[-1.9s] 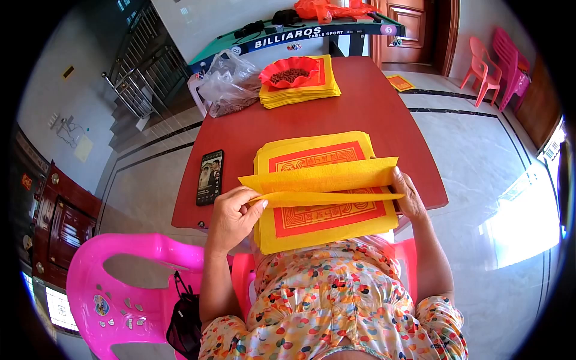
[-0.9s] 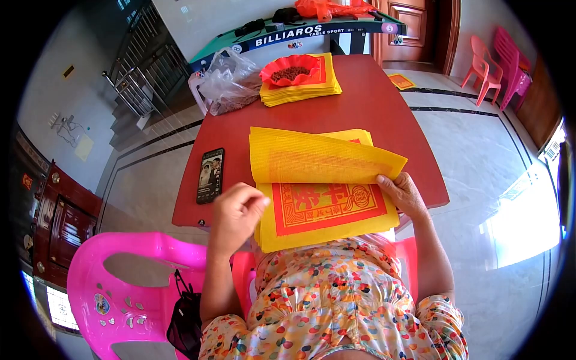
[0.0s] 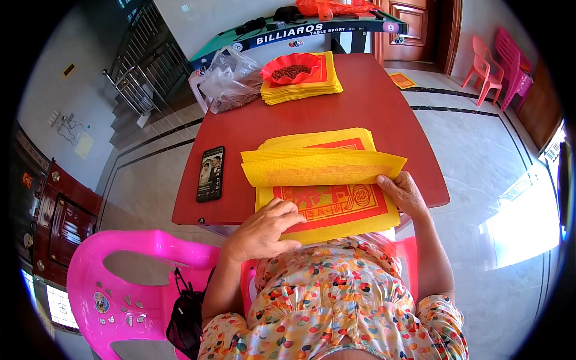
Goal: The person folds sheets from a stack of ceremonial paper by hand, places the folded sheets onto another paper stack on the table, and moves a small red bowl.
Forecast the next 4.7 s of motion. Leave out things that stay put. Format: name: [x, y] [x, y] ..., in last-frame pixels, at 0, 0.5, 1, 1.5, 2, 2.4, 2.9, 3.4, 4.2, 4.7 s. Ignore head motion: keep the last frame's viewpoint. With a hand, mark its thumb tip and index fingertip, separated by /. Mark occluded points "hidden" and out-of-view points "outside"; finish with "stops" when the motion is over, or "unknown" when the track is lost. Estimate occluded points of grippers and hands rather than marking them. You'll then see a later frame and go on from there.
left hand: [298, 249]/[303, 221] [297, 243]/[302, 222] [267, 213]/[266, 205] [257, 190]/[256, 187] [252, 184]/[241, 170] [295, 237]/[294, 222] [299, 246]/[301, 224] [296, 244]/[300, 225] [269, 210]/[266, 206] [262, 190]/[259, 187]
right hand: [378, 176]/[370, 178] [378, 176]/[370, 178] [386, 172]/[374, 173] [411, 161]/[374, 160] [379, 178]/[370, 174] [380, 176]/[371, 177] [380, 176]/[371, 177] [379, 177]/[370, 178] [383, 173]/[372, 173] [409, 163]/[375, 166]

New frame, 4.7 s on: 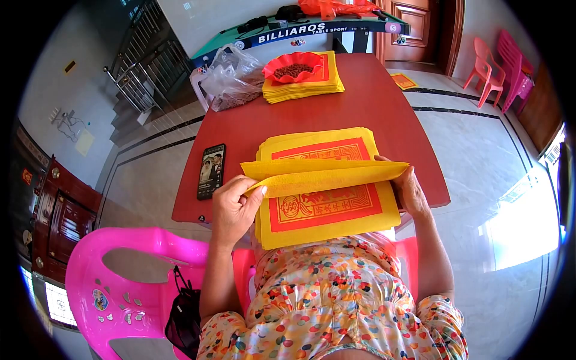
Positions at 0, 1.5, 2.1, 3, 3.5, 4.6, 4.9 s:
left hand: [263, 187]/[260, 185] [297, 244]/[302, 221] [294, 240]/[299, 221] [264, 198]/[261, 196] [262, 189]/[258, 187] [304, 250]/[309, 223] [303, 248]/[309, 223]
right hand: [411, 163]/[376, 166] [381, 175]/[373, 178] [381, 176]/[371, 176] [397, 167]/[378, 176] [404, 171]/[376, 175] [380, 177]/[372, 179] [381, 178]/[371, 178]

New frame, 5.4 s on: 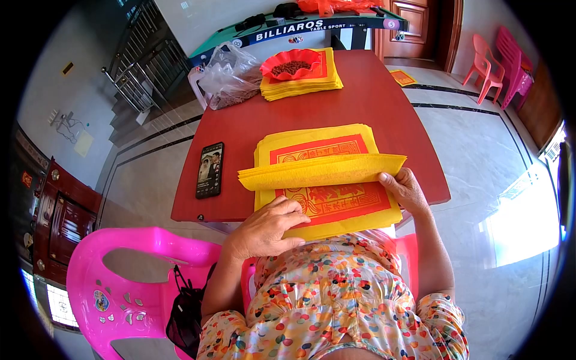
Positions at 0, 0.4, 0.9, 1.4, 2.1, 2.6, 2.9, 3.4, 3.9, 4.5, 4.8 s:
left hand: [302, 245]/[306, 221] [300, 242]/[306, 221] [282, 214]/[278, 207] [266, 191]/[262, 190] [264, 186]/[259, 179] [300, 234]/[298, 216] [300, 247]/[306, 218] [301, 244]/[305, 216] [299, 240]/[303, 218] [300, 232]/[301, 217] [299, 226]/[296, 216]
right hand: [380, 174]/[371, 175] [380, 175]/[371, 174] [388, 173]/[375, 176] [413, 155]/[375, 159] [383, 178]/[371, 174] stops

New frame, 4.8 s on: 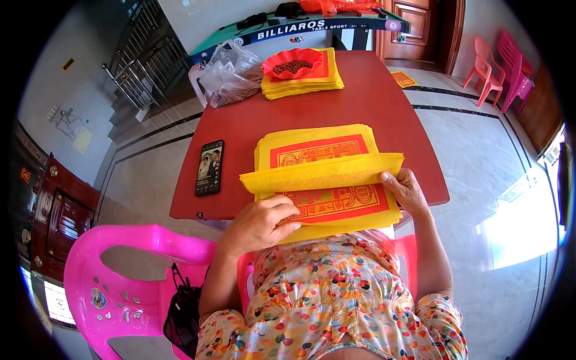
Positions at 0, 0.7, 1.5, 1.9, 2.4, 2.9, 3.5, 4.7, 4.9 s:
bunch of yellow and red ceremonial paper sheets: [320, 172] [322, 175] [322, 162] [318, 174] [318, 172] [318, 172] [307, 106] [318, 137] [322, 134]
left hand: [299, 226]/[296, 215] [265, 189]/[260, 189] [239, 164]/[236, 178] [249, 169]/[258, 166] [272, 185]/[277, 174] [272, 189]/[275, 173] [258, 144]/[257, 128] [265, 124]/[277, 110] [275, 114]/[290, 100]
right hand: [383, 174]/[373, 178] [413, 164]/[375, 162] [380, 178]/[375, 169] [373, 188]/[370, 161] [379, 168]/[388, 144] [376, 151]/[367, 156] [378, 110]/[370, 105] [391, 134]/[377, 127] [390, 136]/[375, 130]

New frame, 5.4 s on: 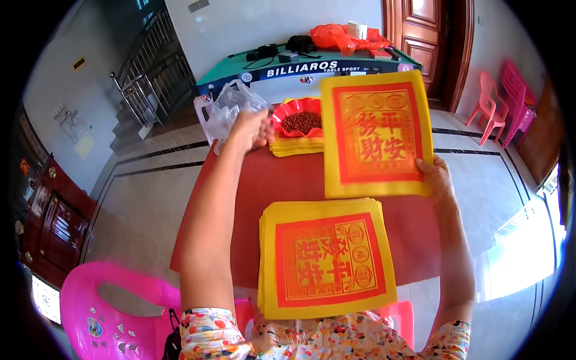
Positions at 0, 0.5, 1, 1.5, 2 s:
bunch of yellow and red ceremonial paper sheets: [378, 135] [348, 95] [324, 101] [311, 118] [324, 114]
small red scalloped bowl of peanuts: [301, 120] [299, 121] [239, 122] [242, 123] [295, 121]
left hand: [268, 107]/[268, 123] [288, 133]/[292, 129] [220, 137]/[224, 135] [222, 137]/[226, 137] [277, 132]/[280, 132]
right hand: [416, 160]/[412, 154] [374, 114]/[371, 111] [350, 113]/[347, 110] [335, 124]/[337, 122] [347, 124]/[351, 119]

